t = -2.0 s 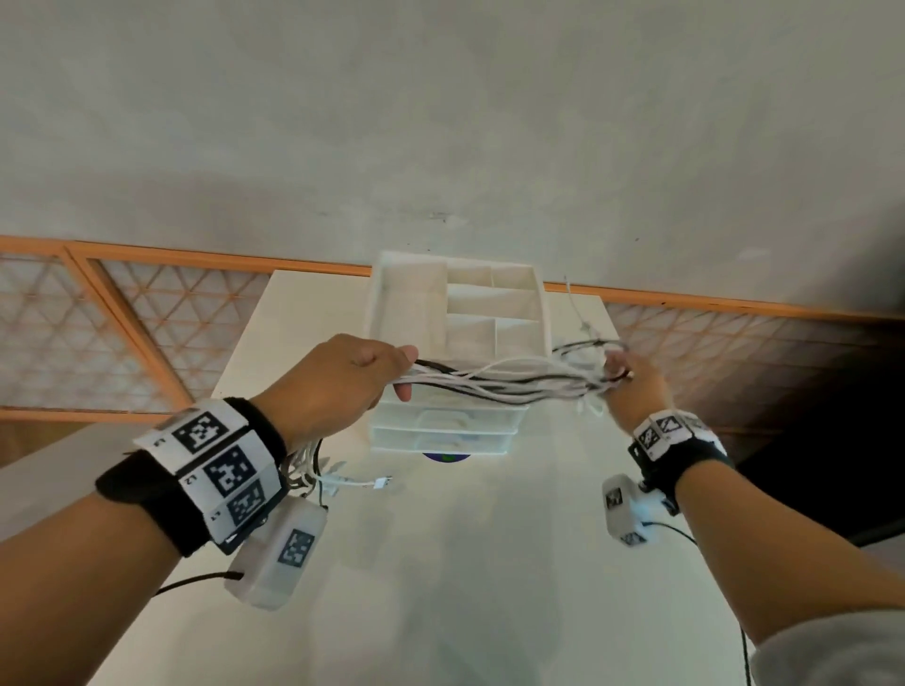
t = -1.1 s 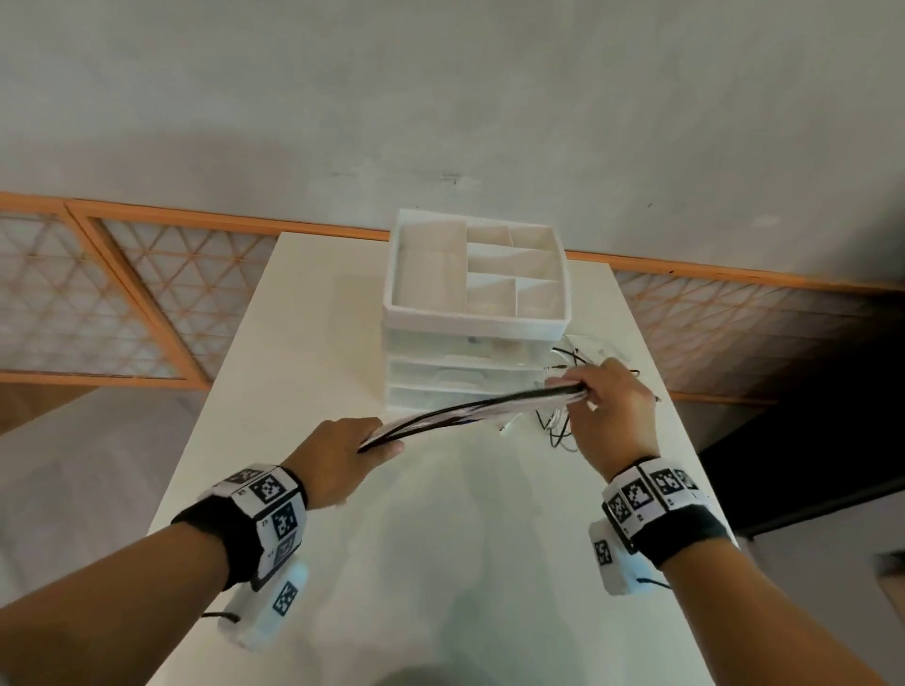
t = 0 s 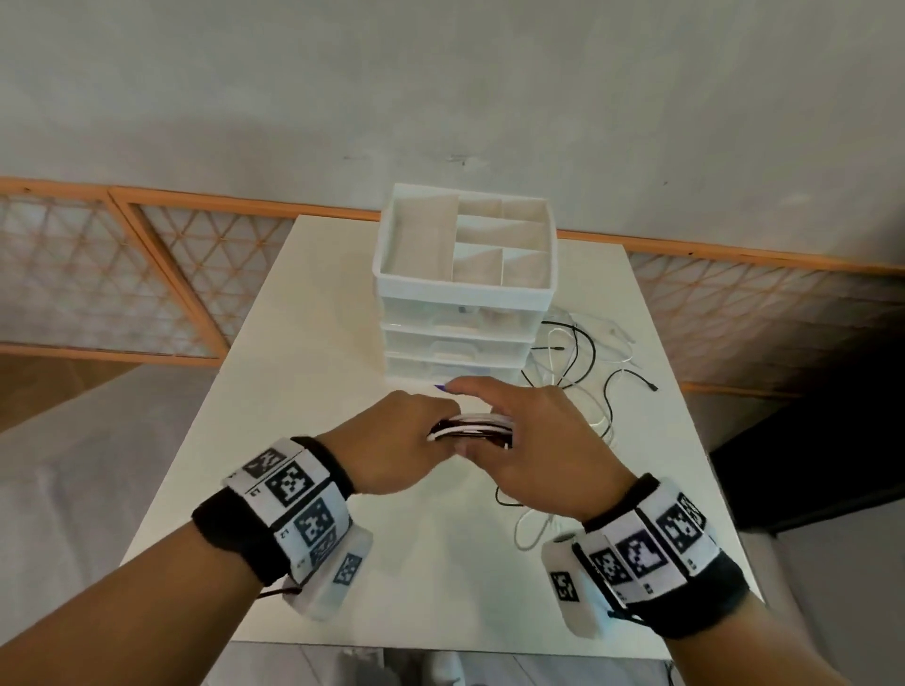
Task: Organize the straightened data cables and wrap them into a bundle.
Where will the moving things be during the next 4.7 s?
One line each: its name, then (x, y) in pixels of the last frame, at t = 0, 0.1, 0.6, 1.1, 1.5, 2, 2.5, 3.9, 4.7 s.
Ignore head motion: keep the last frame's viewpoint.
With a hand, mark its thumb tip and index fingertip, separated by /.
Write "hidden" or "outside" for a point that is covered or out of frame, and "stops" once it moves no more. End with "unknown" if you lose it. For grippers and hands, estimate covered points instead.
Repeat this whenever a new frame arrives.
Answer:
bundle of black and white data cables: (474, 429) (486, 418) (484, 407) (462, 410) (429, 410) (407, 401) (449, 383) (428, 346) (395, 382)
left hand: (457, 434)/(445, 445) (475, 433)/(472, 433) (468, 329)/(493, 402) (439, 385)/(433, 409) (418, 397)/(409, 394) (359, 366)/(386, 378) (452, 324)/(428, 399) (475, 280)/(469, 325) (390, 271)/(385, 333)
right hand: (459, 438)/(446, 390) (473, 430)/(456, 391) (491, 406)/(465, 366) (446, 432)/(452, 369) (409, 432)/(411, 392) (409, 401)/(435, 415) (410, 400)/(434, 383) (441, 369)/(419, 368) (552, 382)/(552, 371)

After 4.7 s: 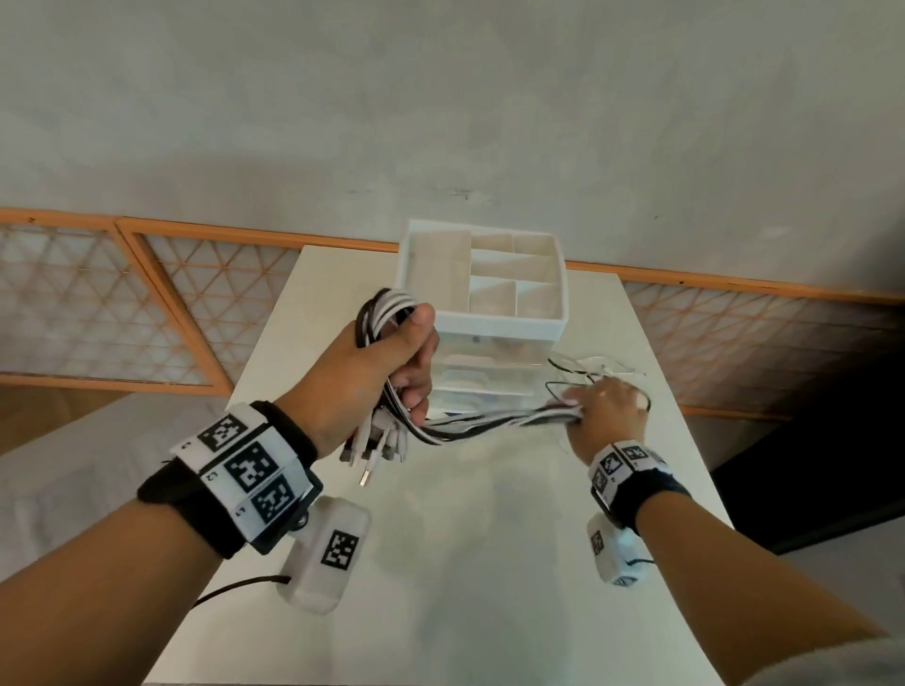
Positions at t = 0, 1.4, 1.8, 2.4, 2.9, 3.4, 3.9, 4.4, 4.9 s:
bundle of black and white data cables: (417, 410) (439, 368) (417, 378) (403, 364) (432, 379) (404, 349) (456, 407) (455, 366) (436, 346)
left hand: (431, 308)/(423, 366) (427, 378)/(410, 408) (483, 372)/(444, 353) (443, 347)/(440, 340) (461, 405)/(464, 377) (453, 332)/(449, 329) (489, 440)/(482, 399) (470, 390)/(453, 395) (486, 330)/(477, 337)
right hand: (563, 408)/(562, 397) (507, 386)/(496, 382) (443, 408)/(427, 405) (450, 432)/(424, 373) (470, 367)/(412, 336) (425, 443)/(423, 419) (491, 375)/(537, 403) (493, 362)/(516, 380) (419, 438)/(449, 426)

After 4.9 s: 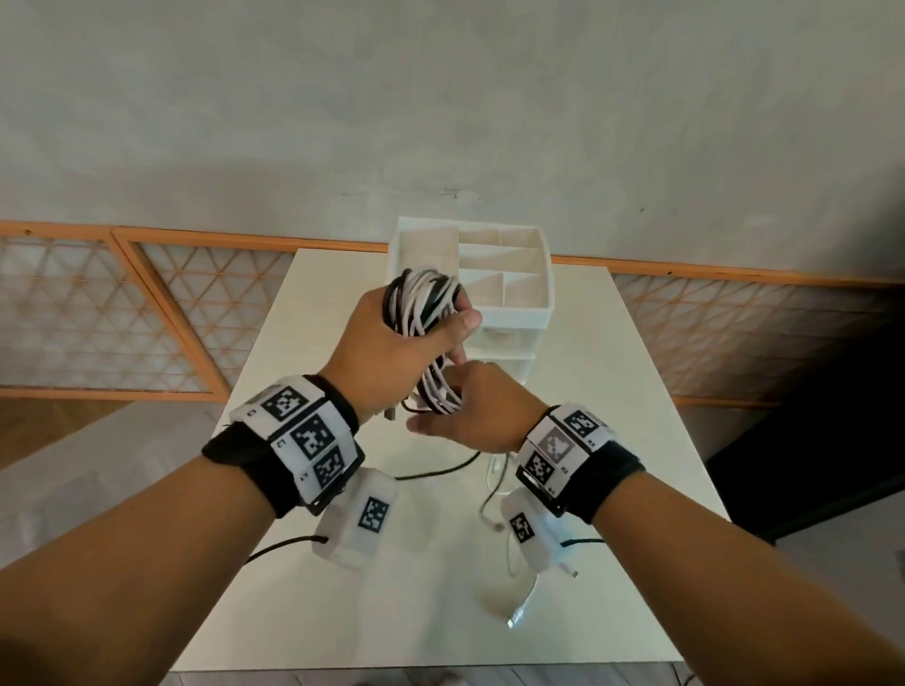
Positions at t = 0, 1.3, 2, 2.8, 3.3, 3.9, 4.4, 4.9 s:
bundle of black and white data cables: (424, 332) (395, 341) (391, 325) (438, 365) (406, 329) (420, 358) (444, 366) (405, 357)
left hand: (470, 314)/(461, 321) (419, 347)/(411, 360) (451, 302)/(433, 312) (467, 385)/(457, 394) (442, 329)/(437, 327) (461, 380)/(453, 373) (458, 396)/(457, 365) (455, 322)/(444, 334)
right hand: (412, 422)/(441, 411) (479, 343)/(481, 356) (418, 357)/(398, 338) (460, 409)/(489, 417) (406, 416)/(428, 429) (467, 407)/(481, 420) (466, 376)/(481, 384) (453, 352)/(457, 387)

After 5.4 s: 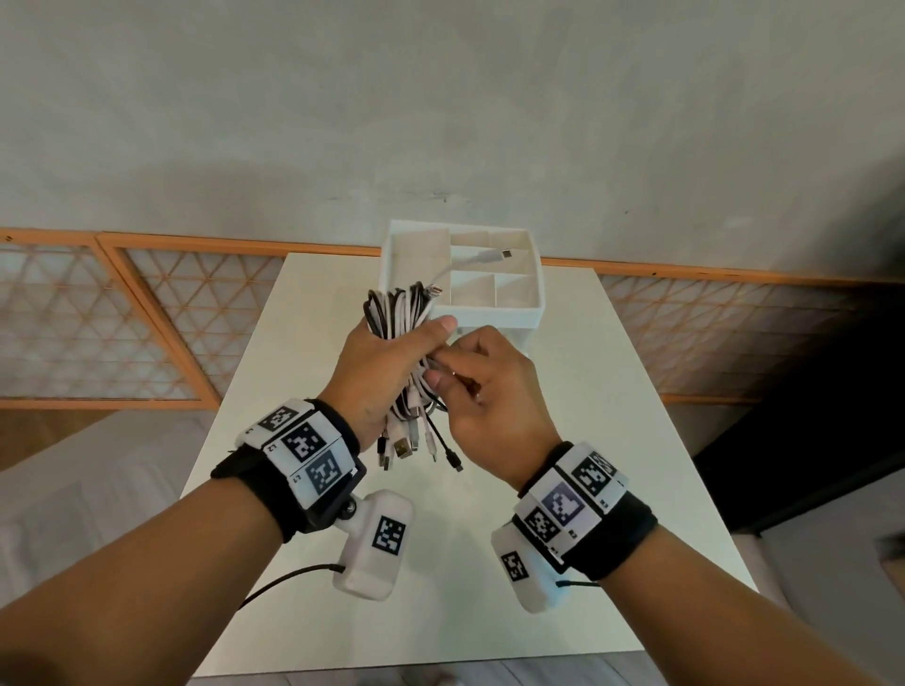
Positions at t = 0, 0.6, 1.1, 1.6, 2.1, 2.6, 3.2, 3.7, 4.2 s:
bundle of black and white data cables: (403, 351) (392, 369) (398, 374) (400, 378) (403, 379) (428, 354) (431, 366) (426, 364) (440, 368)
left hand: (451, 327)/(446, 328) (430, 340)/(423, 344) (443, 353)/(433, 345) (428, 366)/(436, 342) (431, 373)/(445, 353) (463, 378)/(473, 364) (435, 375)/(434, 362) (426, 363)/(428, 365) (458, 385)/(440, 358)
right hand: (439, 370)/(426, 363) (467, 322)/(456, 331) (432, 368)/(430, 378) (446, 343)/(433, 319) (439, 362)/(437, 337) (409, 414)/(423, 326) (408, 421)/(421, 338) (406, 409)/(428, 338) (425, 414)/(442, 337)

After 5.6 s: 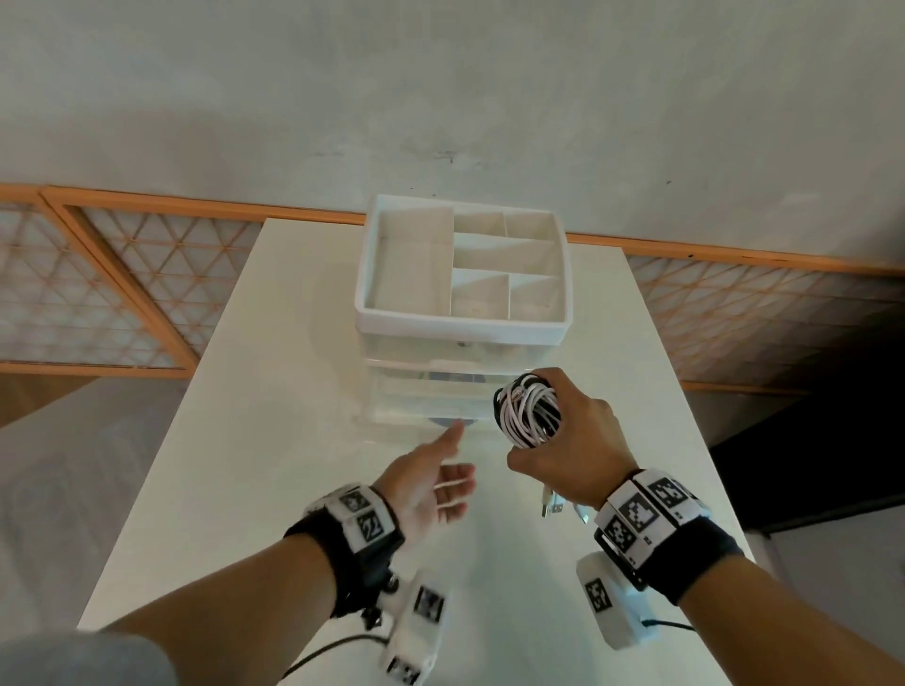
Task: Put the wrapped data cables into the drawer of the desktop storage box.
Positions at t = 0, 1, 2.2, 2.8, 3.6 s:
bundle of black and white data cables: (527, 413) (428, 405) (439, 421) (453, 429) (440, 389)
left hand: (472, 429)/(466, 456) (463, 395)/(446, 359) (441, 422)/(430, 388) (435, 421)/(438, 391) (416, 395)/(415, 399)
right hand: (512, 456)/(523, 385) (451, 446)/(435, 377) (434, 439)/(436, 385) (447, 493)/(440, 428) (453, 414)/(451, 387)

